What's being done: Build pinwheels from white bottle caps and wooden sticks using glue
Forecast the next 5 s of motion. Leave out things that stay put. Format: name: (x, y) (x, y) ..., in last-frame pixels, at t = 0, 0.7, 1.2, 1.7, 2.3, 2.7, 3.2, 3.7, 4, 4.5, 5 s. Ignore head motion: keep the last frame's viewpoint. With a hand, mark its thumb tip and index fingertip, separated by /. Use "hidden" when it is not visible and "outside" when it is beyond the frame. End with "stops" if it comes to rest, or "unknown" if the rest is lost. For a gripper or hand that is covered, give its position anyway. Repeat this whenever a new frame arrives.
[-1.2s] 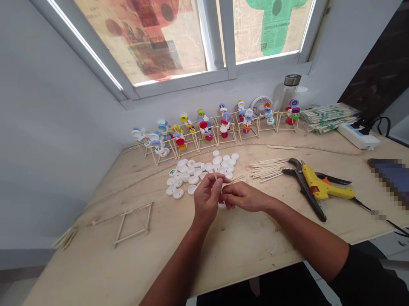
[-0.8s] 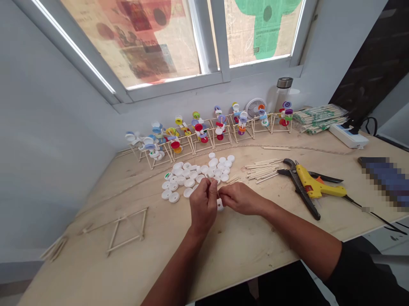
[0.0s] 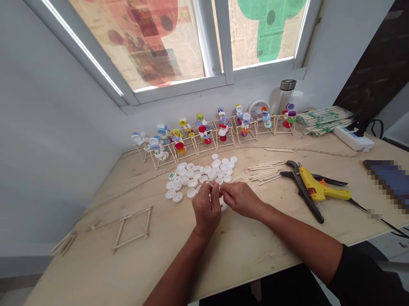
long wooden stick: (230, 183) (226, 185) (226, 185) (223, 186) (199, 182) (203, 182) (209, 184) (215, 180) (218, 180) stops
left hand: (216, 187)/(218, 191) (211, 183)/(213, 192) (212, 184)/(215, 192) (212, 183)/(215, 192) (196, 175)/(203, 179) (201, 175)/(206, 180) (209, 179)/(211, 184) (200, 175)/(206, 177) (205, 176)/(213, 174) (208, 177)/(214, 173) (207, 182)/(216, 179)
right hand: (224, 192)/(223, 199) (223, 196)/(221, 203) (223, 197)/(223, 204) (224, 196)/(223, 203) (227, 244)/(226, 253) (226, 252)/(222, 257) (219, 191)/(222, 201) (226, 184)/(228, 188) (227, 184)/(228, 188) (230, 181)/(228, 186) (232, 180)/(229, 182)

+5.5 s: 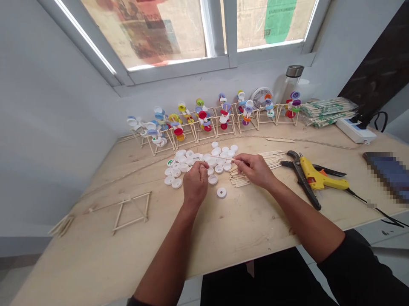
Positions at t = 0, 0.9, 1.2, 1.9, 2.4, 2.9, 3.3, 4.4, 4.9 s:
long wooden stick: (222, 158) (229, 150) (232, 148) (232, 148) (231, 150) (230, 153) (224, 159) (220, 166) (220, 166)
left hand: (203, 168)/(210, 170) (236, 181)/(237, 185) (231, 179)/(233, 182) (261, 237)/(254, 239) (229, 184)/(234, 184) (230, 180)/(232, 181) (226, 174)/(227, 175) (221, 174)/(224, 171) (220, 172)/(223, 170)
right hand: (235, 163)/(232, 166) (240, 156)/(236, 159) (242, 154)/(238, 158) (242, 155)/(237, 157) (241, 156)/(236, 159) (239, 159)/(235, 161) (235, 164)/(232, 165) (229, 168)/(223, 169) (228, 168)/(223, 168)

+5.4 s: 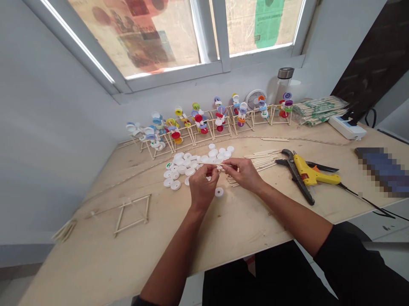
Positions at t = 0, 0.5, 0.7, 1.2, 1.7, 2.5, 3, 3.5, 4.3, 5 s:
long wooden stick: (213, 165) (212, 164) (212, 164) (217, 158) (217, 164) (224, 152) (225, 150) (220, 159) (218, 166) (219, 164)
left hand: (215, 171)/(217, 169) (214, 170)/(216, 170) (213, 169)/(215, 170) (224, 193)/(228, 195) (241, 251)/(243, 259) (227, 180)/(229, 180) (229, 180)/(232, 178) (208, 175)/(211, 181) (218, 197)/(218, 191) (215, 196)/(211, 196)
right hand: (223, 167)/(219, 168) (222, 167)/(219, 168) (223, 167)/(220, 168) (228, 162)/(225, 163) (227, 169)/(226, 172) (235, 155)/(232, 161) (236, 156)/(228, 156) (233, 163)/(227, 165) (231, 167)/(226, 169) (232, 166)/(227, 169)

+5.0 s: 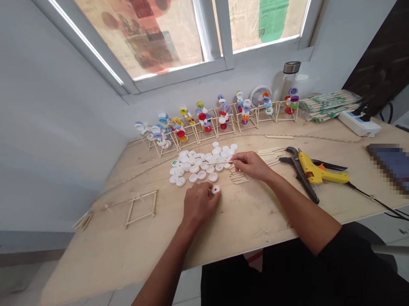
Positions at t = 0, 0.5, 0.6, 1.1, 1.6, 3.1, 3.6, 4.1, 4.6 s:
white bottle cap with hole: (216, 189) (207, 184) (210, 192) (218, 186) (198, 213) (216, 226) (208, 203) (272, 269) (235, 305)
left hand: (217, 193)/(214, 192) (207, 189)/(204, 190) (212, 194)/(209, 196) (218, 190)/(216, 189) (199, 216)/(197, 216) (216, 229)/(215, 229) (208, 204)/(206, 203) (273, 281)/(274, 268) outside/(231, 293)

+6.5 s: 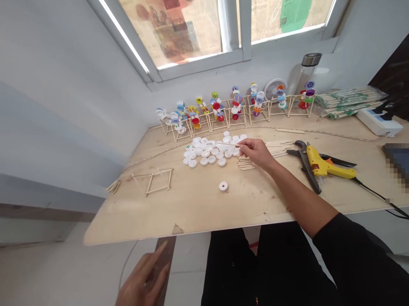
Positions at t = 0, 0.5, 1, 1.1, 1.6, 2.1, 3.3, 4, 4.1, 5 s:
long wooden stick: (229, 144) (244, 125) (249, 122) (250, 120) (255, 122) (263, 120) (232, 163) (228, 161) (226, 161) (230, 165)
white bottle cap with hole: (223, 186) (223, 186) (223, 186) (223, 186) (223, 186) (223, 186) (221, 176) stops
right hand: (240, 148)/(237, 150) (257, 133)/(250, 133) (262, 129)/(257, 132) (263, 128)/(257, 131) (268, 129)/(262, 132) (277, 127)/(270, 130) (241, 165)/(238, 169) (238, 164)/(235, 166) (237, 164)/(234, 167) (241, 167)/(237, 169)

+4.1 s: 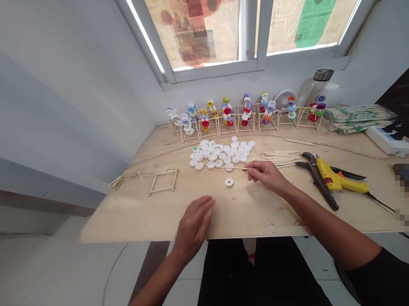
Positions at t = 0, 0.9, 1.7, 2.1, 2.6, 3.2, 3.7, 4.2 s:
long wooden stick: (236, 167) (239, 171) (237, 176) (233, 178) (233, 177) (233, 179) (235, 181) (234, 182)
square wooden stick frame: (164, 181) (164, 181) (164, 181) (153, 176) stops
left hand: (210, 218)/(217, 206) (205, 214)/(209, 212) (185, 191)/(185, 181) (185, 178)/(182, 170) (190, 193)/(182, 181) (146, 245)/(148, 228) (175, 194)/(169, 185) (133, 263)/(131, 261)
right hand: (248, 171)/(243, 174) (251, 174)/(246, 176) (250, 177)/(246, 182) (247, 178)/(243, 183) (248, 179)/(243, 184) (248, 180)/(244, 186) (249, 182)/(244, 186) (248, 183)/(247, 192)

